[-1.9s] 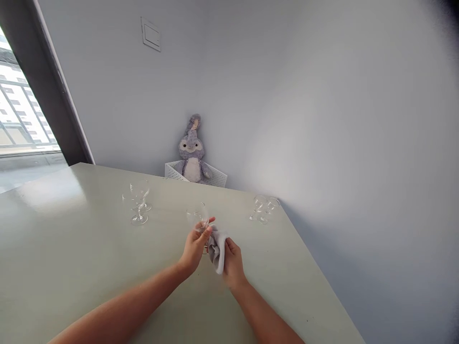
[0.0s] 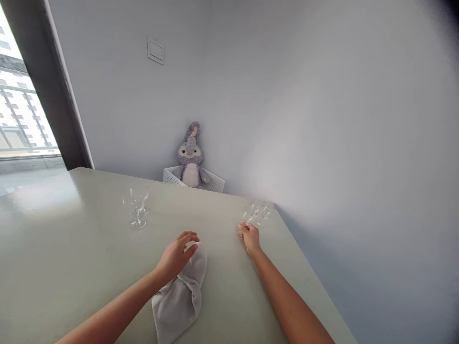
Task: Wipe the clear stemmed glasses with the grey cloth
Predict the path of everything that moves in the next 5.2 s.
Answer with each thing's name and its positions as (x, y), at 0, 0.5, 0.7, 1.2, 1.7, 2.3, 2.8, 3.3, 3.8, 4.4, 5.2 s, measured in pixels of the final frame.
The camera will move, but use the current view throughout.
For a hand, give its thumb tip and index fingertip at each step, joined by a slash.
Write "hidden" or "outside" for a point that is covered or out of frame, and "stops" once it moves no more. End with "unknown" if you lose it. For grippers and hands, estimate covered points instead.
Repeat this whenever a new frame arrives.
grey cloth: (181, 296) (181, 296) (181, 296) (180, 297) (209, 277) (196, 268) (193, 266) (196, 276) (197, 269) (199, 273) (201, 261)
clear stemmed glass: (247, 220) (243, 214) (240, 214) stops
clear stemmed glass: (135, 210) (135, 210) (135, 210) (138, 209) (189, 234) (189, 246) (190, 246) (196, 252) stops
left hand: (196, 245)/(200, 244) (147, 227)/(146, 225) (131, 222)/(132, 225) (124, 217)/(136, 212) (182, 228)/(182, 230) (194, 241)/(195, 240) (194, 245)/(200, 236) (199, 252)/(204, 241) (198, 248)/(203, 246) (201, 254)/(199, 235) (196, 245)/(202, 241)
right hand: (240, 225)/(240, 223) (242, 220)/(242, 219) (235, 230)/(232, 229) (191, 280)/(194, 281) (222, 244)/(224, 243) (196, 268)/(193, 255) (202, 257)/(198, 248) (205, 260)/(201, 256) (202, 263)/(199, 254) (206, 257)/(202, 257) (197, 270)/(195, 266)

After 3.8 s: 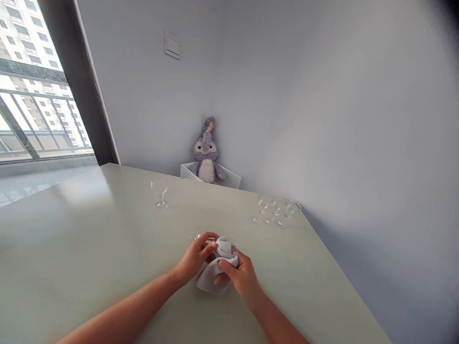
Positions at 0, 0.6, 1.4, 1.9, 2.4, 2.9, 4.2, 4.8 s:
grey cloth: (217, 266) (218, 270) (220, 258) (221, 259) (244, 234) (230, 241) (217, 259) (216, 288)
clear stemmed glass: (216, 246) (216, 248) (213, 248) (219, 248) (221, 247) (221, 254) (198, 228) (233, 250)
left hand: (216, 243)/(221, 241) (219, 249)/(217, 230) (214, 240)/(220, 236) (212, 250)/(218, 243) (216, 253)/(216, 261) (219, 262)/(216, 267) (205, 231)/(210, 241) (222, 257)/(230, 258)
right hand: (221, 259)/(218, 249) (225, 253)/(220, 252) (216, 266)/(213, 262) (227, 259)/(221, 253) (247, 244)/(239, 236) (228, 255)/(221, 243) (212, 270)/(206, 272) (222, 257)/(223, 246)

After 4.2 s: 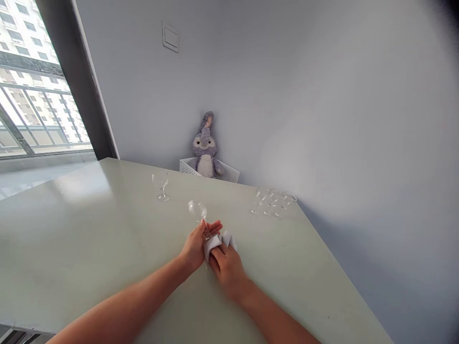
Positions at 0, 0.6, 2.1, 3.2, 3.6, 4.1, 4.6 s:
grey cloth: (218, 244) (218, 269) (225, 255) (225, 255) (208, 261) (212, 256) (234, 237)
clear stemmed glass: (199, 215) (234, 234) (262, 208) stops
clear stemmed glass: (161, 185) (161, 185) (161, 185) (161, 185) (161, 185) (161, 185) (204, 205)
left hand: (206, 220)/(211, 230) (222, 244)/(229, 245) (227, 253)/(235, 255) (213, 233)/(219, 231) (167, 205)/(156, 200) (171, 185)/(154, 179) (206, 212)/(201, 196)
right hand: (213, 255)/(207, 257) (222, 243)/(223, 234) (257, 219)/(259, 215) (264, 223)/(265, 217) (208, 259)/(215, 266) (206, 258)/(209, 261) (253, 230)/(250, 235)

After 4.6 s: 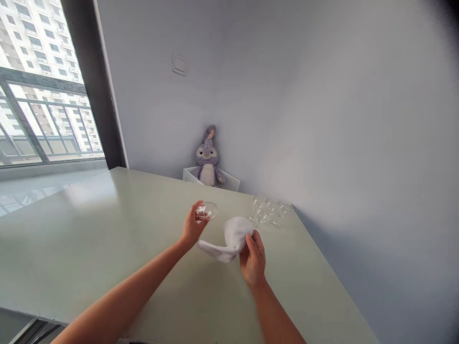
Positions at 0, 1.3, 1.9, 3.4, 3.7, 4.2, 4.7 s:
grey cloth: (231, 240) (220, 247) (215, 254) (219, 244) (226, 243) (226, 242) (222, 231)
clear stemmed glass: (206, 212) (216, 234) (218, 234) (214, 234) (224, 231) (223, 236) (214, 233)
left hand: (207, 218)/(203, 203) (220, 235)/(225, 228) (213, 226)/(216, 224) (215, 226)/(217, 232) (218, 233)/(216, 239) (216, 239)/(218, 235) (213, 243)/(209, 248)
right hand: (249, 235)/(246, 240) (217, 248)/(217, 238) (219, 246)/(219, 236) (215, 254)/(215, 238) (227, 239)/(227, 234) (231, 242)/(228, 235) (217, 251)/(212, 239)

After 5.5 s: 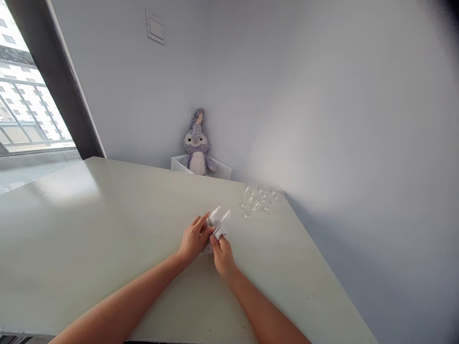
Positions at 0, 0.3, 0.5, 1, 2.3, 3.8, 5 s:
grey cloth: (217, 235) (206, 238) (195, 242) (207, 269) stops
clear stemmed glass: (250, 204) (250, 204) (250, 204) (250, 204) (250, 204) (219, 208) hidden
clear stemmed glass: (218, 220) (207, 211) (175, 195) (231, 228) (265, 209) stops
left hand: (212, 227)/(212, 215) (204, 219)/(203, 210) (180, 203)/(173, 194) (217, 237)/(223, 223) (203, 223)/(210, 222) (200, 219)/(200, 211) unknown
right hand: (212, 235)/(206, 230) (201, 251)/(195, 239) (192, 260)/(192, 250) (215, 234)/(212, 231) (271, 226)/(273, 224) (217, 220)/(214, 213) (241, 209)/(245, 198)

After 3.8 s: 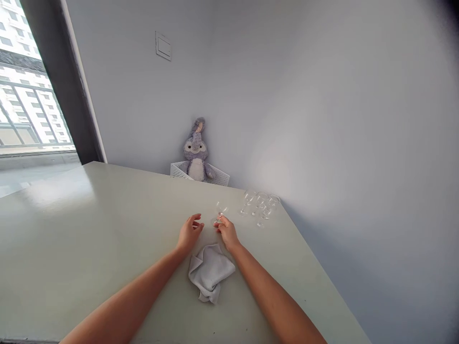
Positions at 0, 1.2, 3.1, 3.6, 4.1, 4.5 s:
clear stemmed glass: (247, 203) (248, 202) (157, 187) stops
clear stemmed glass: (221, 212) hidden (140, 198) stops
clear stemmed glass: (257, 203) (257, 203) (257, 203) (257, 203) (225, 202) (197, 205)
right hand: (218, 225)/(215, 218) (240, 215)/(244, 204) (236, 220)/(239, 211) (244, 211)/(250, 202) (216, 219)/(213, 208) (209, 232)/(205, 225)

